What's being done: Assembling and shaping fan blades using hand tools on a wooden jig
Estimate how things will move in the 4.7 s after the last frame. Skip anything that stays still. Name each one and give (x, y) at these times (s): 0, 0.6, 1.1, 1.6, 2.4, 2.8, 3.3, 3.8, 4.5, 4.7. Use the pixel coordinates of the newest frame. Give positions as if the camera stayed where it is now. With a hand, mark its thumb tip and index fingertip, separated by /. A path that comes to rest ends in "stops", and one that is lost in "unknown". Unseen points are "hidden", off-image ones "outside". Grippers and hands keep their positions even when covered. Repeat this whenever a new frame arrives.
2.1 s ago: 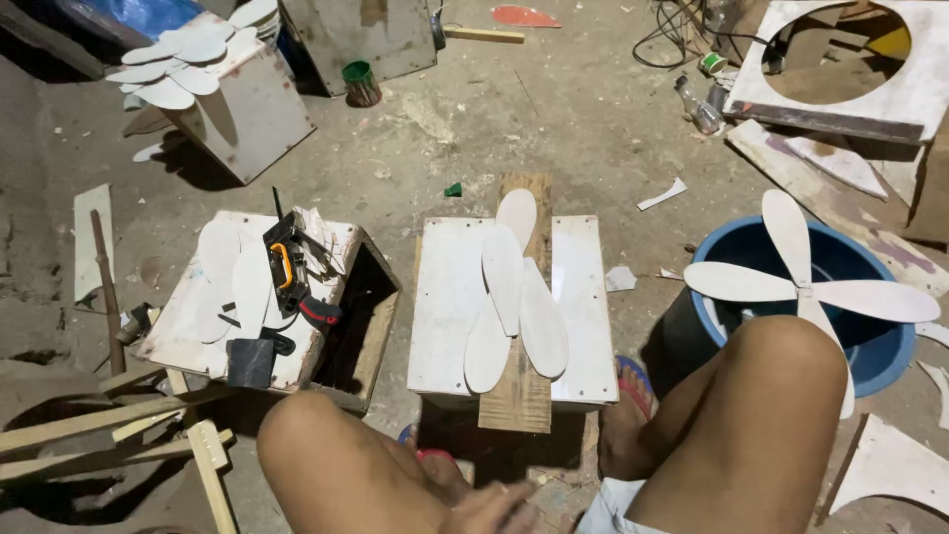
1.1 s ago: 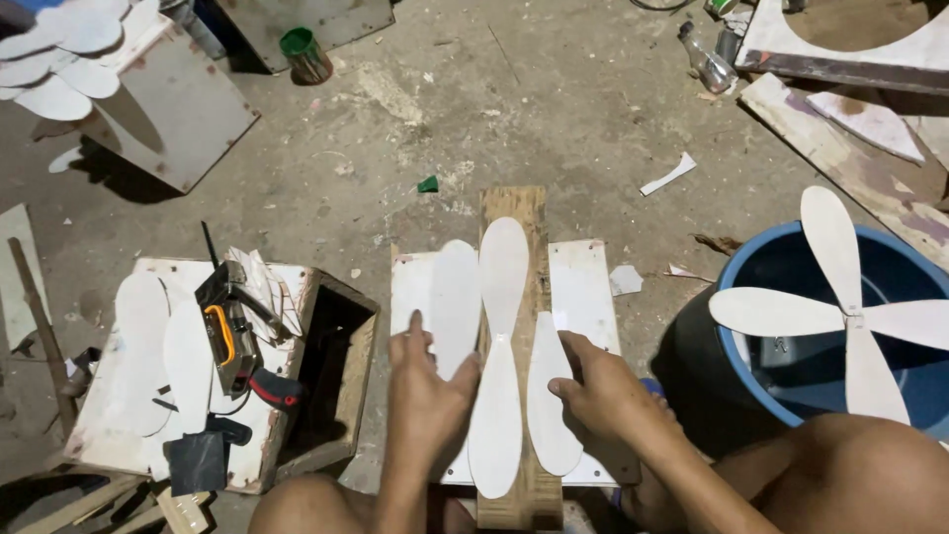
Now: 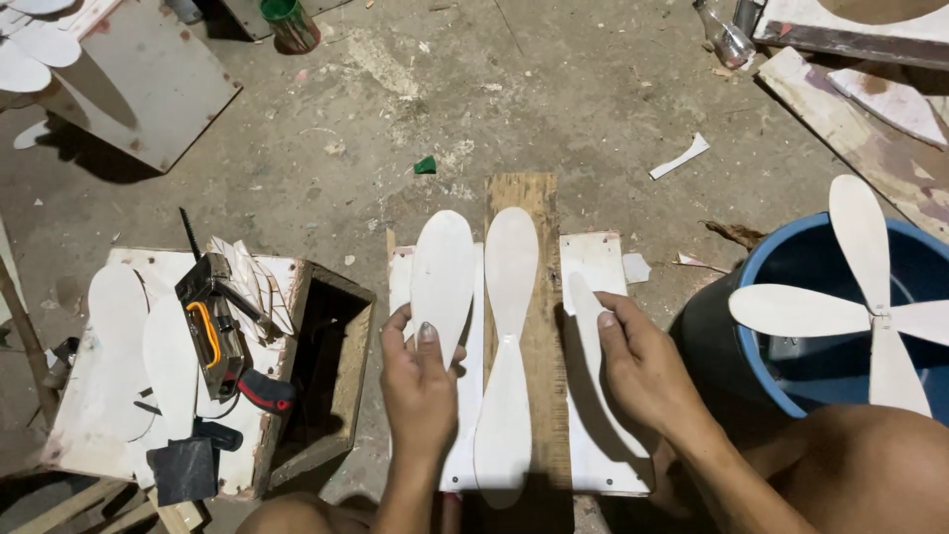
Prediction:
white two-blade propeller piece: (507, 341) (507, 346) (516, 354) (513, 355) (519, 349) (522, 353) (521, 360) (521, 348) (520, 351) (526, 343)
single white fan blade: (442, 285) (495, 310) (426, 301) (451, 282) (464, 280) (470, 277) (532, 256) (702, 214) (695, 214) (627, 241)
single white fan blade: (596, 363) (603, 392) (588, 434) (575, 466) (584, 469) (583, 470) (621, 458) (705, 449) (704, 447) (664, 465)
left hand: (431, 333)/(409, 309) (521, 381)/(497, 342) (464, 365)/(452, 333) (502, 342)/(499, 346) (513, 338)/(494, 370) (515, 336)/(509, 351) (506, 349)/(491, 331) (501, 377)/(510, 341) (511, 381)/(521, 346) (510, 368)/(522, 330)
right hand: (601, 318)/(588, 303) (585, 355)/(587, 352) (548, 382)/(539, 382) (527, 422)/(509, 390) (533, 410)/(515, 395) (531, 409)/(520, 395) (584, 365)/(573, 373) (695, 343)/(673, 345) (684, 340)/(666, 345) (643, 363)/(627, 368)

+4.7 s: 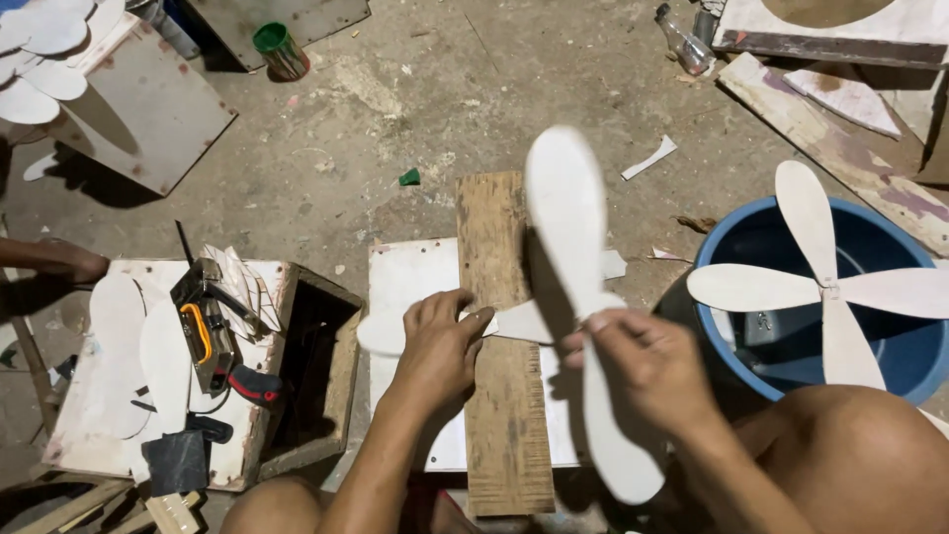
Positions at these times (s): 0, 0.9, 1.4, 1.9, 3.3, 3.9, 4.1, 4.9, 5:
white two-blade propeller piece: (494, 323) (498, 338) (493, 339) (499, 342) (504, 350) stops
single white fan blade: (568, 215) (510, 265) (495, 273) (498, 279) (527, 237) (517, 247) (506, 259) (496, 267) (496, 269)
single white fan blade: (617, 423) (547, 432) (521, 438) (503, 415) (471, 363) (456, 373) (461, 379) (502, 394) (504, 394)
left hand: (480, 347)/(490, 312) (473, 361)/(490, 319) (535, 434)/(501, 374) (524, 423)/(500, 375) (492, 370)/(489, 319) (493, 373)/(510, 324) (492, 389)/(468, 328) (514, 386)/(483, 355) (521, 383)/(484, 353)
right hand: (589, 326)/(577, 332) (521, 333)/(509, 348) (500, 353)/(491, 362) (559, 324)/(541, 277) (528, 287)/(544, 284) (519, 290)/(535, 288) (509, 299)/(530, 303) (500, 311)/(527, 316) (502, 312)/(531, 316)

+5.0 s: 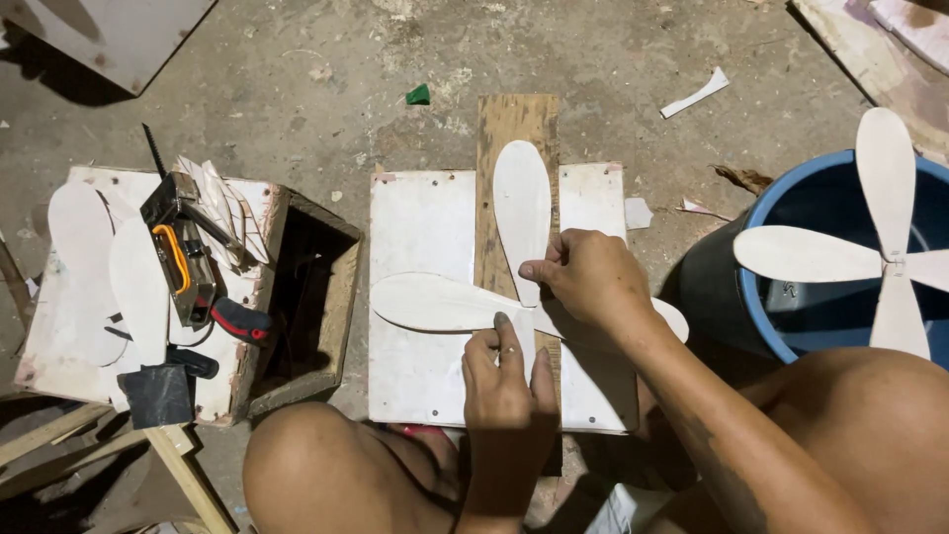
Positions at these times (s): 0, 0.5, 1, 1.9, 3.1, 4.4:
right hand: (524, 268)/(558, 276) (529, 267)/(557, 282) (532, 268)/(555, 285) (534, 269)/(560, 285) (556, 289)/(564, 267) (558, 264)/(574, 266)

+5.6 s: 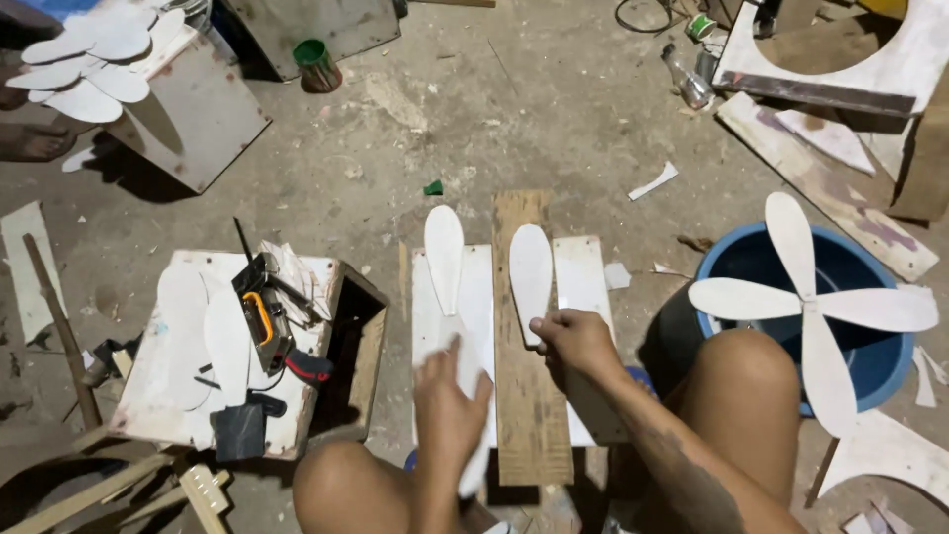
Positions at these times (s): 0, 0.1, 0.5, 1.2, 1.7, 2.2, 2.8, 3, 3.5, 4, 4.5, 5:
single white fan blade: (474, 423) (499, 432) (535, 399) (539, 407) (544, 413) (548, 424) (545, 427) (546, 414) stops
left hand: (484, 377)/(454, 338) (513, 390)/(483, 351) (550, 389)/(516, 358) (553, 399)/(525, 372) (556, 397)/(528, 373) (527, 379)/(517, 359) (535, 368)/(518, 341) (582, 431)/(536, 384) (563, 426)/(533, 392) stops
right hand: (535, 327)/(542, 346) (536, 323)/(549, 336) (542, 325)/(502, 319) (542, 337)/(520, 343) (541, 348)/(527, 356) (564, 344)/(559, 317) (545, 300)/(567, 270) (524, 299)/(539, 249) (521, 311)/(519, 266) (519, 317)/(519, 265) (520, 317)/(520, 266) (522, 320)/(521, 274)

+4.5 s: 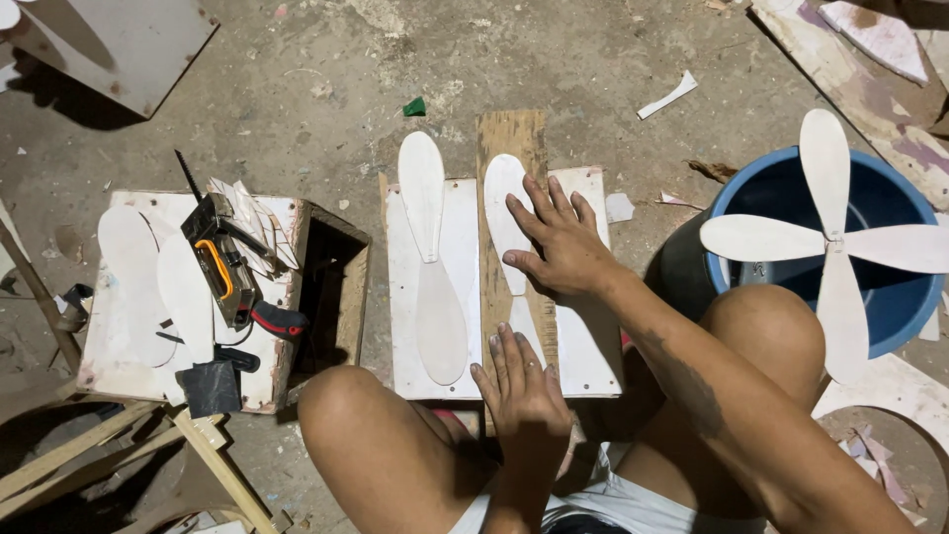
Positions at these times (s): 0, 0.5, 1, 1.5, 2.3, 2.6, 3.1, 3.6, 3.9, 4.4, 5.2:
single white fan blade: (529, 360) (529, 362) (524, 369) (526, 369) (527, 367) (528, 369) (531, 383) (529, 377) (530, 379) (531, 378) (528, 361)
left hand: (548, 369)/(521, 335) (554, 370)/(521, 336) (572, 422)/(531, 370) (558, 411)/(531, 367) (549, 407)/(532, 362) (553, 411)/(532, 363) (528, 339)/(504, 300) (520, 287)/(513, 255) (519, 289)/(513, 257) (521, 289)/(517, 254) (514, 285)/(506, 253)
right hand: (507, 257)/(508, 197) (510, 260)/(509, 206) (509, 260)/(507, 215) (509, 261)/(507, 215) (514, 307)/(508, 213) (512, 305)/(510, 212) (507, 305)/(513, 215) (511, 300)/(522, 214) (511, 300)/(522, 216) (511, 299)/(524, 214) (513, 284)/(522, 202)

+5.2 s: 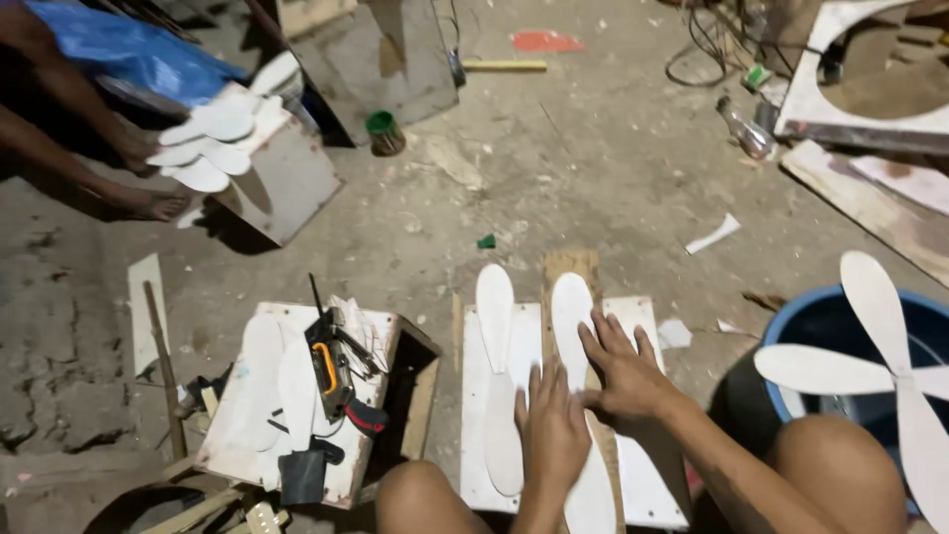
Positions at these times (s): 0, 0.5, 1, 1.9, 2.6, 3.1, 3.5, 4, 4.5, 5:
left hand: (573, 398)/(566, 369) (621, 504)/(584, 458) (549, 532)/(535, 501) outside/(561, 508) outside/(559, 511) outside/(559, 512) outside/(561, 512) outside/(560, 512) outside/(561, 513) outside/(549, 518)

